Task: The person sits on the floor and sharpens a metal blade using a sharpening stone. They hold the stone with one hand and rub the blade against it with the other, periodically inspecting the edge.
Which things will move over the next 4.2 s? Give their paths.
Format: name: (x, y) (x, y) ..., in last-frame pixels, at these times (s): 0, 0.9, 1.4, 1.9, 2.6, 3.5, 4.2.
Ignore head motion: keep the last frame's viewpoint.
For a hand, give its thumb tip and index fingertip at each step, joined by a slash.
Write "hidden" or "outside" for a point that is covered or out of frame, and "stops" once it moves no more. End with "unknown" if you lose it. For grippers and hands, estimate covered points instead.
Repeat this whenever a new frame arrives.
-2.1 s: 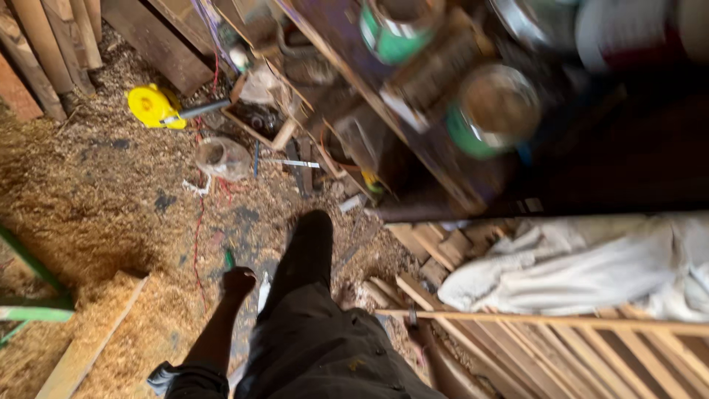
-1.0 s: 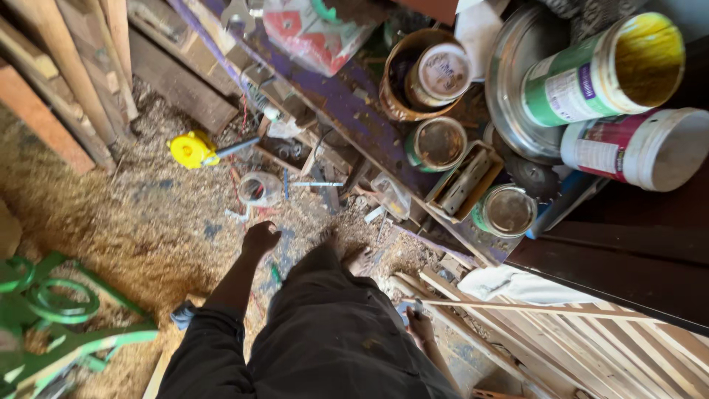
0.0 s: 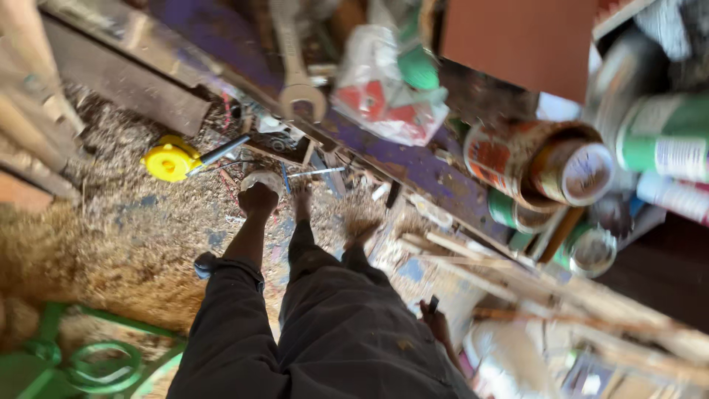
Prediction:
flat steel chisel with dark handle: (433, 305) (425, 216) (408, 210) (387, 224) (377, 267) (377, 250) (392, 253)
left hand: (267, 195)/(265, 199) (242, 153)/(244, 164) (287, 130)/(289, 132) (311, 115)/(312, 118) (342, 146)/(338, 150) (315, 150)/(310, 155) (318, 163)/(315, 166)
right hand: (413, 297)/(410, 292) (418, 211)/(417, 222) (404, 203)/(397, 211) (384, 218)/(378, 222) (375, 259)/(366, 260) (375, 240)/(365, 242) (389, 242)/(379, 243)

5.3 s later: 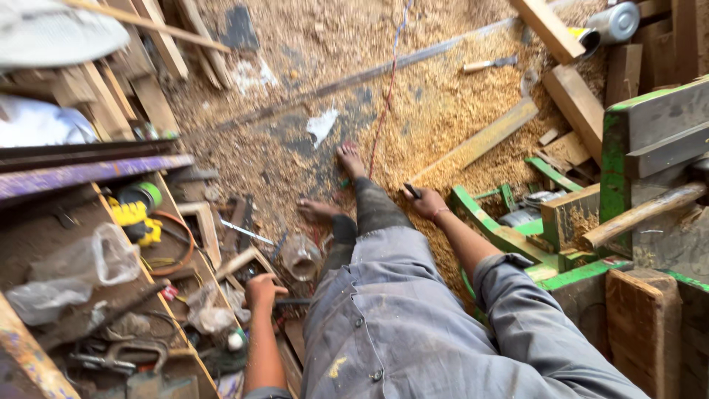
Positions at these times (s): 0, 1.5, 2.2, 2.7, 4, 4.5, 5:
flat steel chisel with dark handle: (412, 192) (408, 190) (409, 181) (419, 203) (348, 144) (327, 165) (323, 177)
grey rectangular sharpening stone: (670, 150) (670, 150) (670, 150) (670, 150) outside outside (494, 117)
left hand: (269, 275)/(277, 273) (276, 263)/(283, 260) (276, 250)/(285, 247) (283, 254)/(290, 252) (361, 155)/(358, 162) (339, 173)/(333, 183) (329, 187)/(322, 189)
right hand: (403, 192)/(410, 198) (397, 192)/(404, 197) (399, 186)/(409, 191) (414, 214)/(421, 210) outside outside (508, 122)/(518, 88)

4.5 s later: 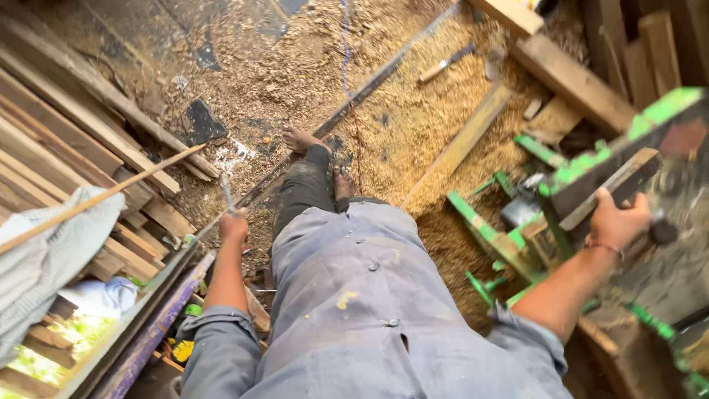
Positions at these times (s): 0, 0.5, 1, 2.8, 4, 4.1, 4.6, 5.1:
flat steel chisel with dark handle: (228, 197) (229, 210) (241, 254) hidden (172, 305) (180, 314) (208, 303) (212, 288)
grey rectangular sharpening stone: (609, 188) (342, 120) (130, 136) (98, 184) (171, 284) (179, 286) (172, 287) (178, 282)
left hand: (243, 203)/(240, 215) (237, 220)/(232, 223) (247, 256)/(253, 258) unknown
right hand: (598, 187)/(624, 187) (380, 122)/(380, 88) (212, 111)/(180, 101) (141, 157)/(116, 157) (194, 259)/(195, 278) (200, 265)/(203, 281) (192, 275)/(196, 284) (194, 270)/(197, 286)

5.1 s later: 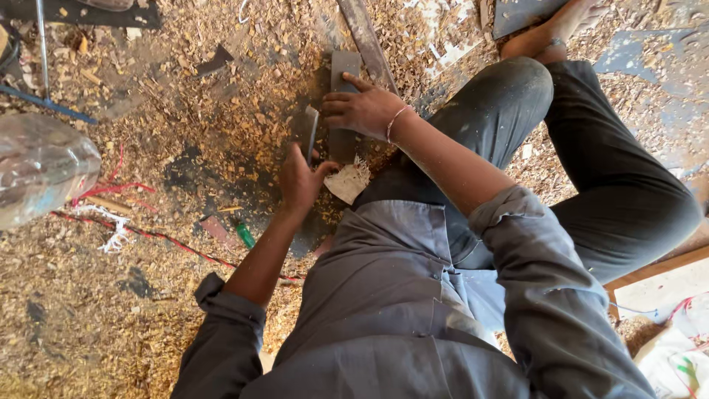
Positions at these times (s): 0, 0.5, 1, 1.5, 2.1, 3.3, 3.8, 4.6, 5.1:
flat steel chisel with dark handle: (309, 137) (292, 132) (299, 119) (316, 124) (389, 192) (361, 187) (352, 162) (358, 144) (364, 152)
grey rectangular sharpening stone: (345, 105) (360, 108) stops
left hand: (337, 165)/(307, 155) (326, 158)/(287, 144) (329, 144)/(281, 123) (340, 155)/(296, 133) (397, 225)/(408, 201) (395, 197)/(394, 197) (395, 184)/(392, 184) (389, 143)/(382, 149) (399, 152)/(392, 156)
right hand: (356, 124)/(322, 122) (437, 105)/(447, 73) (515, 123)/(531, 102) (593, 131)/(598, 119) (393, 239)/(418, 182) (379, 230)/(372, 217) (368, 225)/(364, 219) (366, 188)/(365, 189) (378, 193)/(375, 198)

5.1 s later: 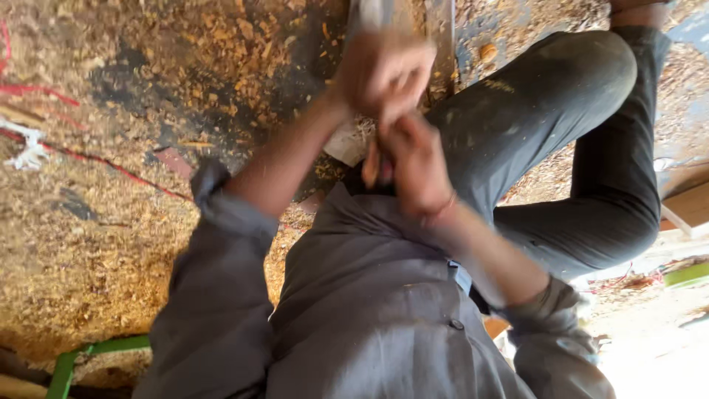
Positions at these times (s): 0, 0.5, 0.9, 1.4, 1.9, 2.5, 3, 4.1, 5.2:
flat steel chisel with dark handle: (377, 67) (382, 47) (372, 25) (385, 29) (379, 22) (410, 147) (394, 140) (395, 109) (456, 131)
grey rectangular sharpening stone: (363, 17) (363, 17) (363, 17) (363, 17) (363, 17) (363, 17) (363, 17) (363, 17) outside
left hand: (426, 78)/(413, 80) (420, 85)/(412, 87) (417, 64)/(405, 65) (427, 61)/(417, 66) (422, 61)/(406, 62) (428, 145)/(419, 140) (419, 130)/(413, 124) (444, 105)/(423, 107) outside
right hand: (385, 128)/(380, 134) (381, 130)/(376, 127) (380, 116)/(377, 116) (385, 128)/(382, 130) (382, 123)/(378, 127) (392, 165)/(392, 148) (375, 153)/(377, 135) (377, 148)/(372, 139) (431, 192)/(441, 150)

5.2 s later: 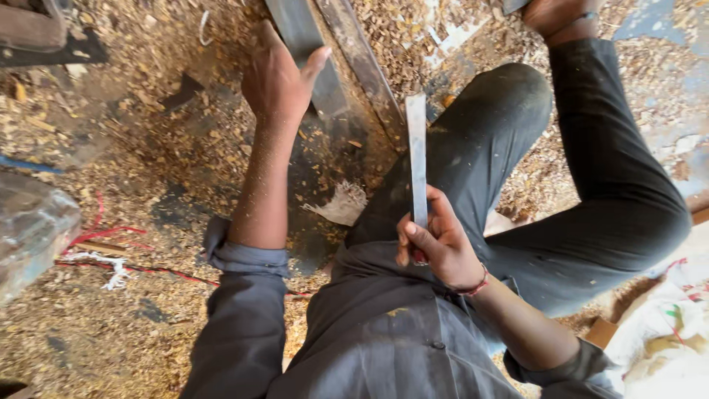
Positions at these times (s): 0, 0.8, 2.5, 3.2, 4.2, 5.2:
flat steel chisel with dark handle: (418, 172) (486, 163) (450, 143) (358, 162) (372, 162) (374, 161)
grey rectangular sharpening stone: (307, 50) (355, 106) (354, 111) (334, 101) stops
left hand: (325, 57)/(252, 21) (379, 129)/(321, 84) (348, 97)/(318, 60) (409, 170)/(399, 167) (401, 150)/(387, 157) (413, 154)/(391, 163)
right hand: (409, 227)/(412, 190) (457, 216)/(463, 191) (452, 192)/(453, 148) (384, 199)/(377, 202) (388, 192)/(377, 184) (392, 196)/(385, 203)

